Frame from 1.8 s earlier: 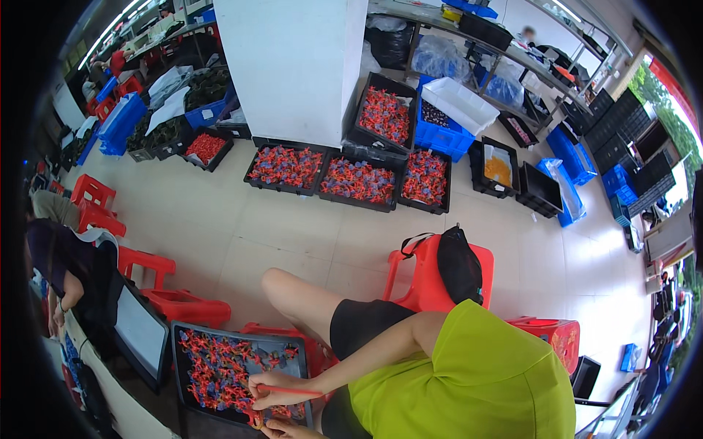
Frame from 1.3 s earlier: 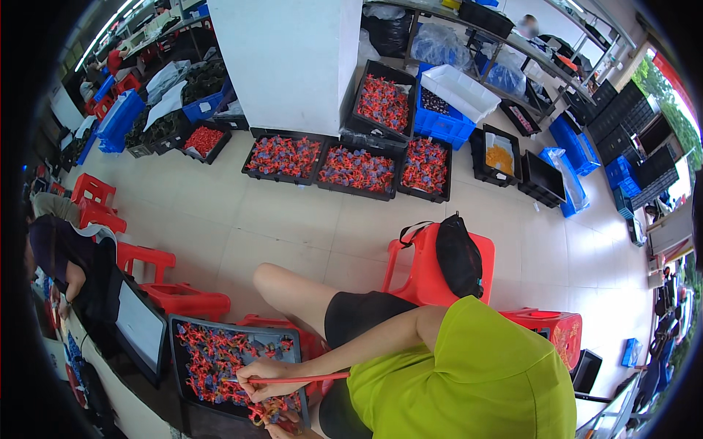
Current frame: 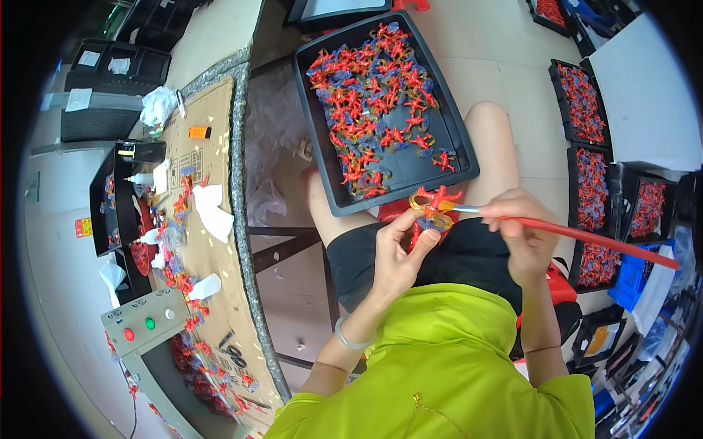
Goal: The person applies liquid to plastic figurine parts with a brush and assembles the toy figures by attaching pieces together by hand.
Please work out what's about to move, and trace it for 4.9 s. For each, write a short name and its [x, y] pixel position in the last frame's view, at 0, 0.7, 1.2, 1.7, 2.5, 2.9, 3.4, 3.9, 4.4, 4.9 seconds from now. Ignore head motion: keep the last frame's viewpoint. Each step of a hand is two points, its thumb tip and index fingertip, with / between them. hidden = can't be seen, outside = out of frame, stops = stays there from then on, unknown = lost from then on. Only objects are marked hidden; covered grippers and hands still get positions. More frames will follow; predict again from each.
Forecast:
red-handled paintbrush: [560, 229] [566, 208] [506, 242] [513, 231] [500, 236] [504, 235] [513, 210] [508, 212] [514, 214] [509, 212]
red figurine with amber ring and blue base: [434, 207] [430, 214] [431, 220] [431, 222] [431, 223] [432, 224] [439, 219] [437, 225] [440, 223] [434, 227]
red figurine with amber ring and blue base: [416, 236] [413, 242] [417, 251] [421, 260] [418, 268] [413, 265] [414, 266] [415, 265] [424, 263] [413, 267]
left hand: [439, 232]/[436, 213] [439, 236]/[433, 220] [435, 231]/[443, 223] [427, 225]/[441, 225] [430, 237]/[439, 221] [419, 227]/[448, 227] [413, 222]/[456, 225] [407, 216]/[458, 229] [435, 234]/[436, 221] [423, 232]/[445, 227]
right hand: [512, 216]/[492, 210] [478, 218]/[477, 217] [450, 207]/[464, 203] [445, 206]/[474, 200] [443, 207]/[475, 203] [443, 200]/[477, 199] [465, 184]/[486, 189] [454, 202]/[480, 193] [449, 207]/[476, 193] [445, 205]/[472, 193]

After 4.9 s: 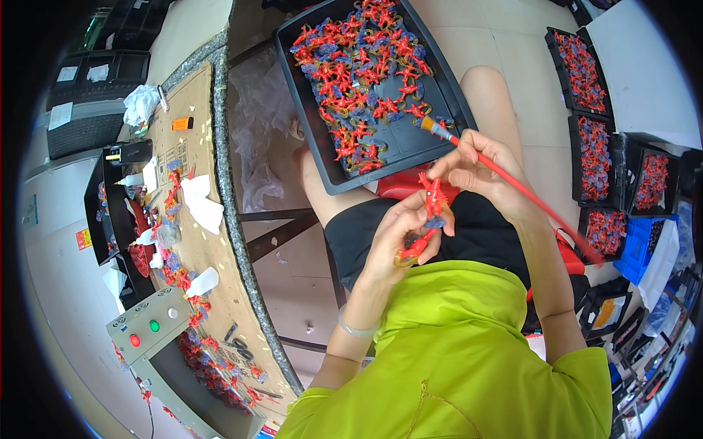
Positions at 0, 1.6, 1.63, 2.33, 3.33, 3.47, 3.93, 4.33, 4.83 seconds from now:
red-handled paintbrush: [515, 183] [519, 200] [520, 200] [517, 203] [496, 164] [536, 146] [490, 120] [407, 153] [384, 108]
red figurine with amber ring and blue base: [434, 203] [431, 195] [431, 194] [424, 194] [390, 214] [329, 267] [370, 361] hidden hidden
red figurine with amber ring and blue base: [414, 248] [418, 241] [418, 241] [427, 236] [387, 267] [338, 308] hidden hidden hidden
left hand: [423, 210]/[445, 202] [419, 198]/[437, 187] [418, 197]/[437, 187] [425, 201]/[428, 188] [385, 226]/[395, 212] [309, 281]/[323, 273] [369, 353]/[382, 362] [385, 387]/[381, 391] [367, 219]/[365, 204]
right hand: [445, 179]/[473, 164] [448, 167]/[479, 172] [448, 167]/[479, 172] [442, 176]/[474, 173] [446, 147]/[434, 144] [479, 113]/[469, 105] [419, 98]/[439, 102] [385, 141]/[377, 120] [368, 103]/[380, 87]

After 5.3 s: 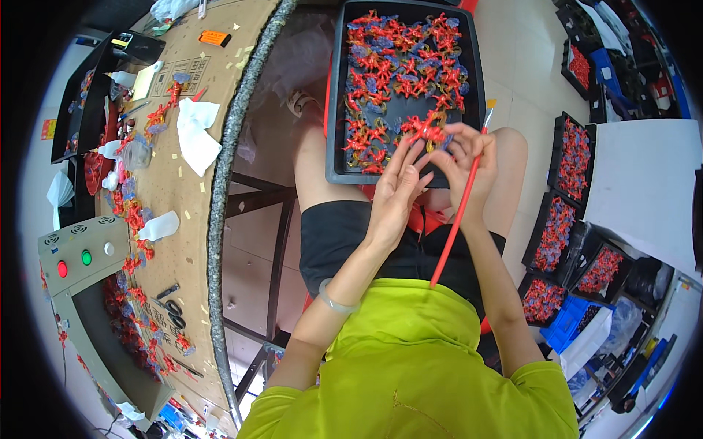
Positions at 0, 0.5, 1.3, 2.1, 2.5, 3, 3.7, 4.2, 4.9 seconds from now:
red-handled paintbrush: [466, 193] [529, 233] [529, 208] [497, 224] [522, 218] [534, 248] [548, 257] [505, 234] [463, 187]
red figurine with amber ring and blue base: [427, 132] [408, 184] [407, 210] [439, 216] [422, 204] [422, 208] [422, 212] [427, 218] [412, 214]
left hand: [410, 161]/[410, 140] [404, 185]/[418, 169] [413, 218]/[403, 190] [414, 207]/[443, 194] [425, 221]/[419, 184] [429, 227]/[423, 192] [428, 234]/[418, 197] [418, 224]/[422, 210] [414, 227]/[413, 201]
right hand: [432, 153]/[470, 150] [515, 214]/[489, 186] [454, 204]/[443, 204] [450, 201]/[477, 198] [498, 190]/[487, 168] [473, 234]/[462, 223] [459, 232]/[457, 225] [456, 203]/[452, 192] [444, 151]/[447, 146]

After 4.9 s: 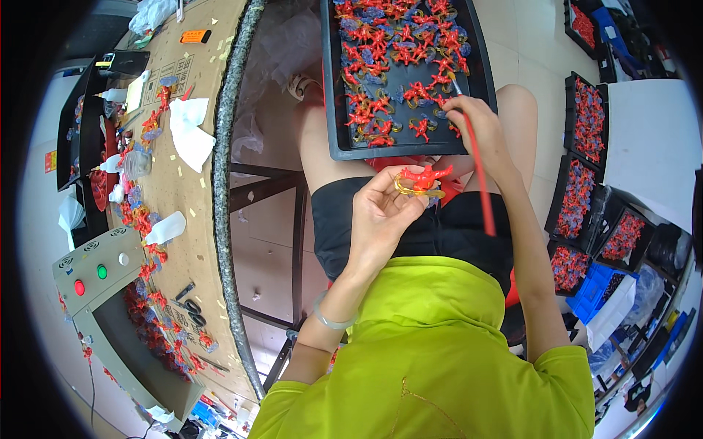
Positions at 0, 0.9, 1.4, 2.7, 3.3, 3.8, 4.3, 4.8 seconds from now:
red-handled paintbrush: [476, 151] [455, 132] [494, 170] [560, 147] [512, 191] [506, 193] [544, 208] [542, 225]
red figurine with amber ring and blue base: [422, 183] [380, 172] [388, 199] [402, 221] [397, 204] [393, 201] [384, 203] [389, 206]
red figurine with amber ring and blue base: hidden hidden [427, 135] [417, 175] [422, 181] [418, 173] [408, 176] [415, 182]
left hand: [425, 197]/[422, 170] [395, 182]/[375, 145] [399, 173]/[402, 172] [405, 181]/[429, 171] [448, 209]/[415, 176] [425, 192]/[420, 161] [412, 192]/[408, 171] [414, 196]/[411, 181]
right hand: [451, 115]/[453, 109] [441, 106]/[438, 103] [448, 140]/[470, 141] [482, 139]/[472, 140] [434, 162]/[443, 150] [447, 162]/[459, 156] [456, 201]/[441, 181] [455, 212]/[447, 200]

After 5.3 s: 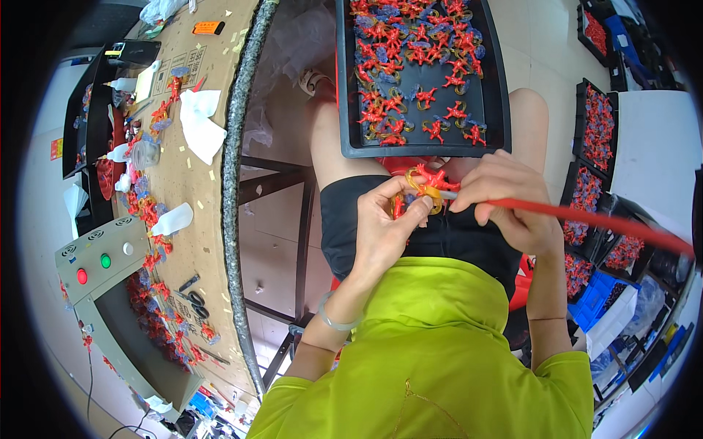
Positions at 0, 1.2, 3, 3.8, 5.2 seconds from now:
red-handled paintbrush: [558, 212] [520, 196] [407, 29] [491, 23] [562, 221]
red figurine with amber ring and blue base: [398, 205] [405, 225] hidden hidden hidden
left hand: [428, 199]/[429, 185] [408, 185]/[432, 181] [352, 361]/[341, 356] [347, 343]/[345, 341] [417, 193]/[409, 164]
right hand: [478, 206]/[474, 200] [447, 164]/[481, 165] [387, 15]/[379, 7] [451, 9]/[457, 5] [458, 207]/[458, 200]

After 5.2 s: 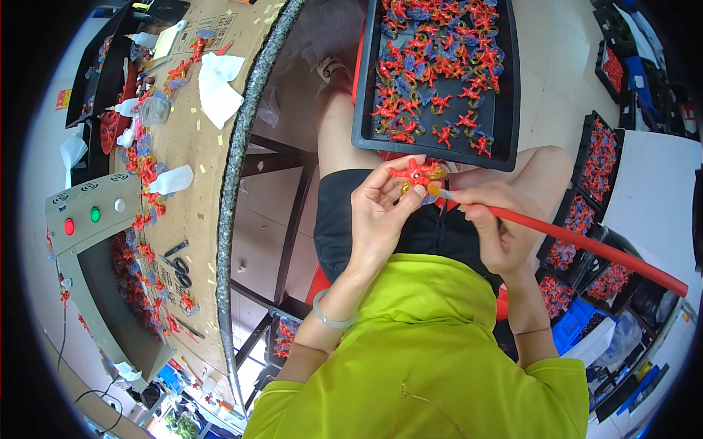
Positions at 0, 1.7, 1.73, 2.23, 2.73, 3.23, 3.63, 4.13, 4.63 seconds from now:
red-handled paintbrush: [558, 233] [515, 216] [515, 215] [509, 206] [542, 203] [550, 204] [546, 180] [511, 158] [474, 151]
red figurine with amber ring and blue base: [421, 180] [424, 200] [424, 200] [422, 187] [420, 174] [419, 175] [427, 184] [407, 177] [398, 195]
left hand: [421, 188]/[418, 159] [410, 200]/[418, 177] [409, 200]/[418, 178] [403, 190]/[435, 178] [426, 199]/[400, 150] [411, 195]/[398, 154] [412, 201]/[412, 165] [407, 197]/[389, 154] [378, 183]/[409, 176]
right hand: [462, 206]/[463, 199] [443, 184]/[457, 180] [443, 184]/[457, 179] [452, 177]/[468, 176] [494, 192]/[476, 176] [465, 191]/[462, 187] [467, 182]/[463, 184] [488, 113]/[483, 106] [458, 131]/[459, 122]

